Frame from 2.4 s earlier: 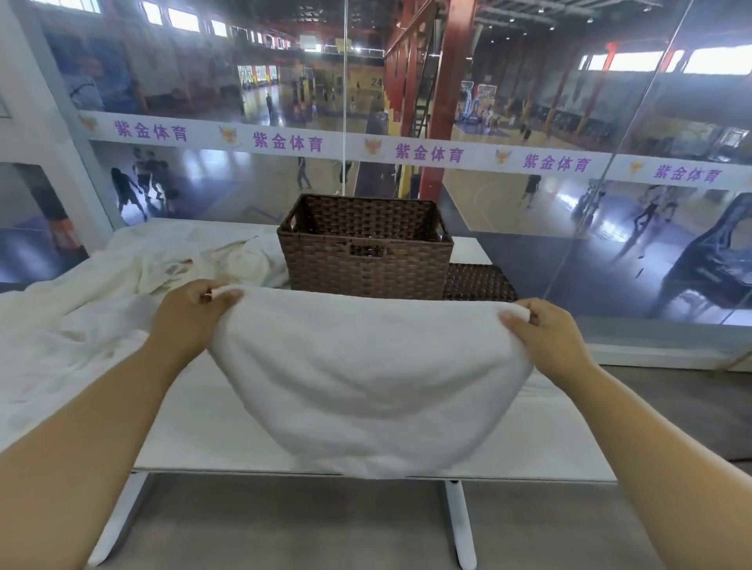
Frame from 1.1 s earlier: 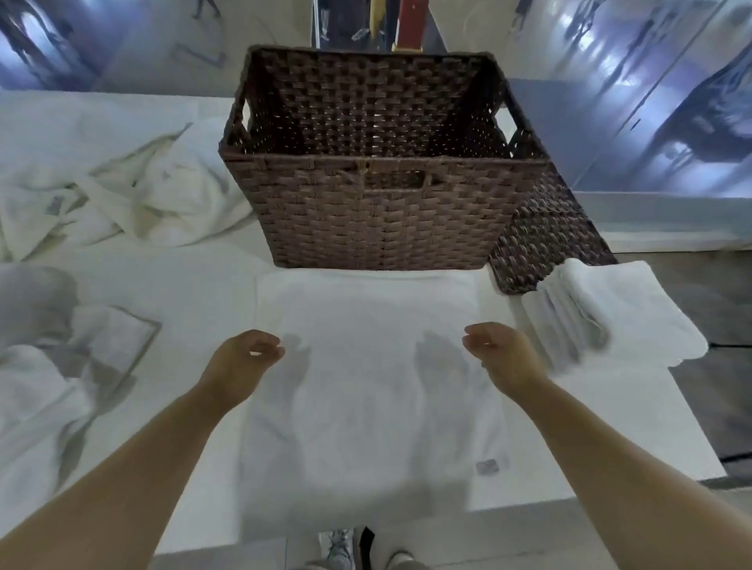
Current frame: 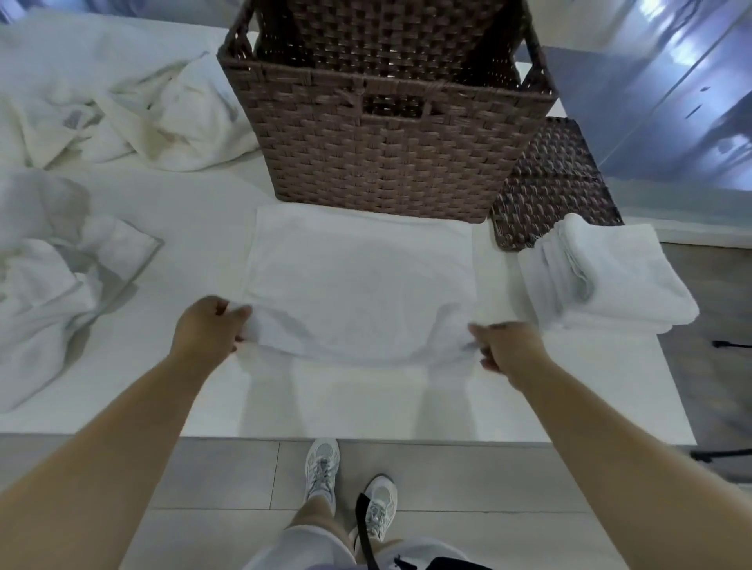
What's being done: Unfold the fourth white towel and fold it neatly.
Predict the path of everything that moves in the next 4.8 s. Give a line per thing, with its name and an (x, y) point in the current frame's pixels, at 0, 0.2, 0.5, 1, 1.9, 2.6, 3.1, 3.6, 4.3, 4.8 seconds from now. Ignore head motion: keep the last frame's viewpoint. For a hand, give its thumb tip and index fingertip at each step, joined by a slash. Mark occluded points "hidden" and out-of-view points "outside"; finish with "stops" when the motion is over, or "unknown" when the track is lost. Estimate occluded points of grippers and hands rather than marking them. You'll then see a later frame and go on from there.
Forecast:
white towel: (362, 294) (361, 261) (359, 295) (360, 297) (368, 310) (362, 320) (325, 348) (331, 400) (358, 282) (349, 368)
left hand: (247, 304)/(240, 321) (226, 246)/(221, 259) (242, 348)/(235, 364) (256, 344)/(245, 347) (245, 366)/(245, 376) (187, 270)/(174, 248) (23, 129)/(18, 146) (43, 166)/(58, 166) (166, 248)/(168, 250) (224, 333)/(224, 338)
right hand: (468, 326)/(480, 338) (504, 257)/(504, 275) (466, 362)/(469, 374) (457, 364)/(463, 371) (480, 368)/(487, 380) (541, 295)/(546, 284) (690, 218)/outside (662, 267)/(651, 272) (549, 279)/(556, 299) (493, 356)/(502, 369)

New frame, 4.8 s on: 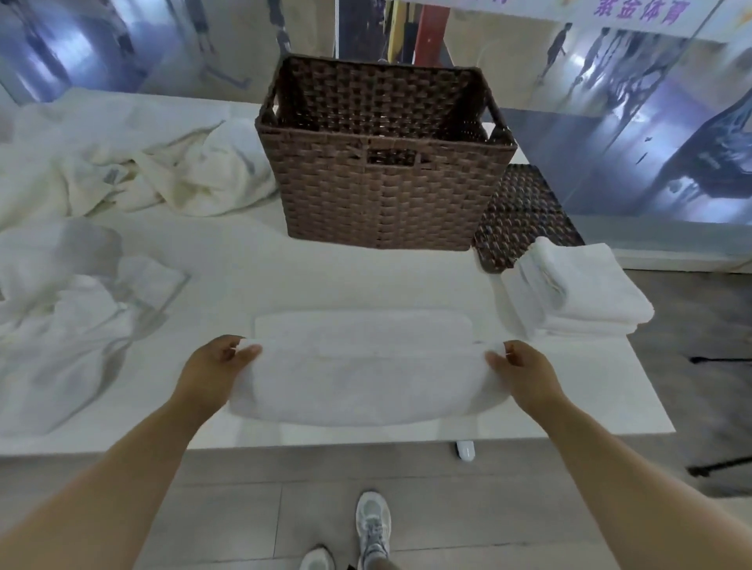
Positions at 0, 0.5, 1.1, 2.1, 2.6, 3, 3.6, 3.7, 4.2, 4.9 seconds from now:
white towel: (367, 370) (363, 355) (371, 348) (373, 342) (369, 348) (365, 368) (370, 343) (370, 348) (370, 343) (396, 340)
left hand: (257, 345)/(256, 349) (277, 316)/(276, 309) (314, 369)/(322, 361) (304, 477)/(325, 422) (334, 435)/(334, 416) (332, 377)/(328, 367) (340, 295)/(326, 282) (337, 302)/(320, 282) (351, 327)/(349, 306) (366, 358)/(369, 335)
right hand: (489, 355)/(498, 367) (459, 317)/(459, 311) (418, 312)/(418, 283) (397, 457)/(388, 416) (402, 441)/(385, 417) (414, 379)/(421, 394) (409, 285)/(413, 288) (409, 291)/(414, 281) (393, 333)/(391, 300) (422, 370)/(420, 341)

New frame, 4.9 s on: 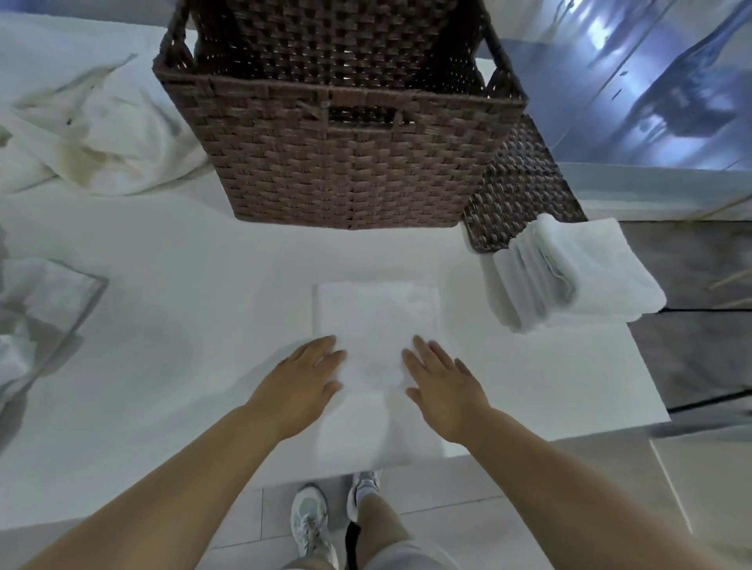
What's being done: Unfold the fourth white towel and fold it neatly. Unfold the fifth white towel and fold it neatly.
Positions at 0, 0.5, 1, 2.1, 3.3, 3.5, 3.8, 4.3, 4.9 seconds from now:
white towel: (376, 338) (425, 297) (441, 289) stops
white towel: (35, 317) (35, 317) (35, 317) (47, 374) (172, 309) (185, 324) (196, 334) (194, 328) (186, 309)
left hand: (342, 378)/(344, 344) (400, 335)/(405, 303) (269, 340)/(269, 326) outside (38, 283)/(54, 314) (60, 358)/(78, 350) (83, 382)/(83, 357) (44, 317)/(38, 330) outside
right hand: (408, 383)/(404, 346) (458, 331)/(457, 303) (359, 299)/(357, 278) (79, 365)/(70, 362) (216, 254)/(261, 236) (203, 337)/(250, 317) (211, 362)/(255, 334) (250, 319)/(277, 330) (314, 243)/(328, 281)

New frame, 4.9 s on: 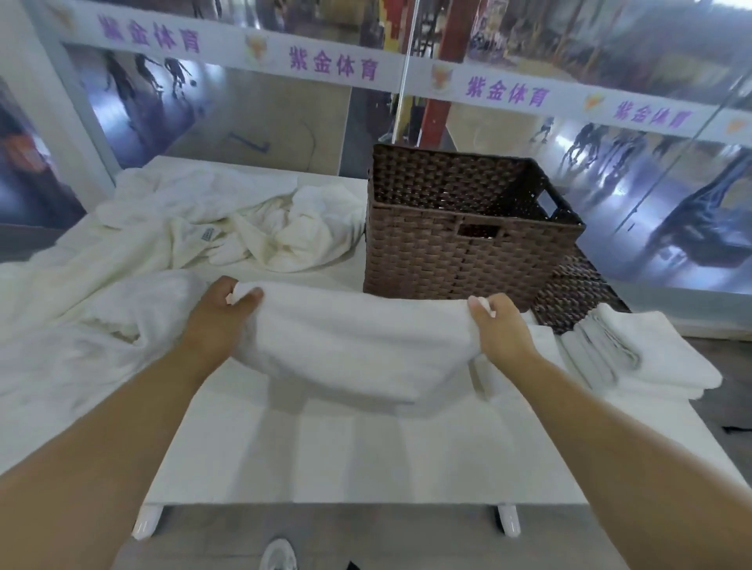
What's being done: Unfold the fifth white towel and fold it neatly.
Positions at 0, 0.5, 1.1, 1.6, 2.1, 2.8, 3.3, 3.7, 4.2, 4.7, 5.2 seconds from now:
white towel: (362, 341) (372, 353) (383, 343) (392, 337) (372, 245) (365, 414) stops
left hand: (259, 286)/(252, 297) (259, 254)/(248, 260) (239, 196)/(213, 208) (270, 214)/(255, 188) (245, 199)/(240, 187) (267, 419)/(269, 418) (297, 373)/(301, 373) (299, 369)/(296, 346) (303, 369)/(304, 347) (299, 365)/(295, 347) (294, 364)/(295, 346)
right hand: (473, 296)/(482, 320) (511, 287)/(512, 253) (568, 227)/(563, 225) (527, 235)/(524, 230) (503, 207)/(498, 203) (472, 400)/(470, 402) (436, 377)/(439, 379) (426, 352)/(427, 334) (420, 365)/(425, 349) (424, 362)/(433, 354) (430, 353)/(436, 351)

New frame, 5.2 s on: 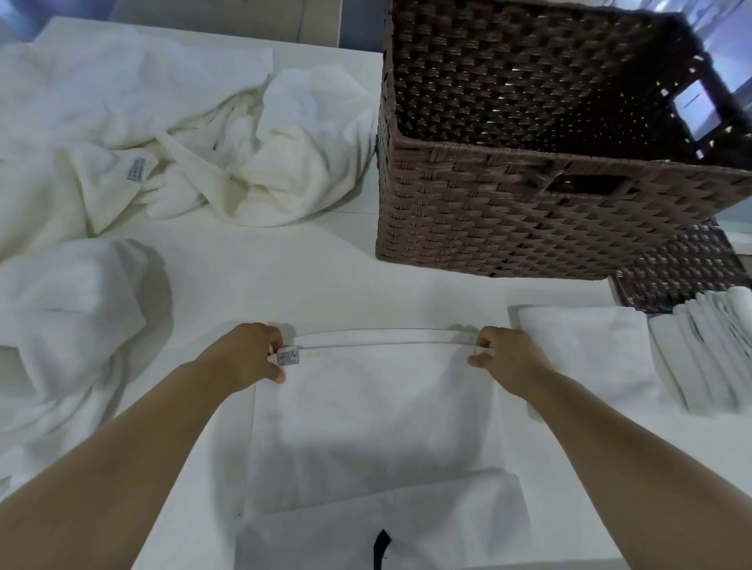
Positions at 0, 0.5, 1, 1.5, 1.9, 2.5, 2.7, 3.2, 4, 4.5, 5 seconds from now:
white towel: (378, 441) (377, 434) (386, 462) outside outside (420, 512) outside outside (356, 465) (353, 432) (366, 414)
left hand: (283, 378)/(282, 352) (293, 374)/(285, 359) (265, 397)/(266, 390) (203, 468)/(191, 467) unknown
right hand: (470, 354)/(480, 352) (471, 353)/(481, 352) (511, 365)/(522, 370) (742, 443)/outside unknown

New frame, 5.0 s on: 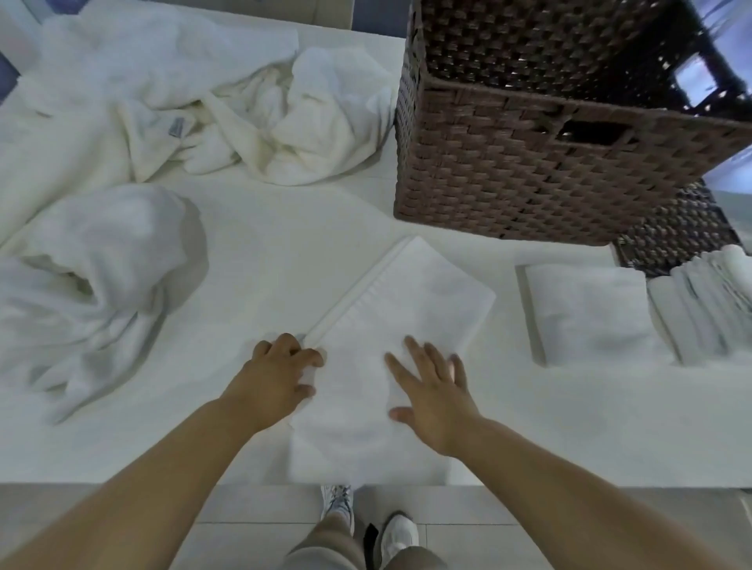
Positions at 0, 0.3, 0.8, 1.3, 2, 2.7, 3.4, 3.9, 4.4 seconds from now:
white towel: (382, 353) (423, 362) (427, 368) (426, 373) (427, 349) (411, 327) (429, 339) (543, 321) (606, 310)
left hand: (316, 383)/(324, 353) (370, 444)/(375, 399) (340, 507)/(386, 444) (384, 479)/(394, 464) (393, 350)/(390, 331) (388, 319)/(374, 287) (395, 341)/(389, 308) (501, 330)/(497, 295) (584, 310)/(568, 286)
right hand: (391, 404)/(388, 349) (463, 396)/(462, 350) (469, 459)/(455, 412) (500, 501)/(468, 465) (482, 306)/(483, 310) (448, 315)/(454, 287) (471, 347)/(473, 309) (598, 327)/(596, 286) (658, 326)/(643, 293)

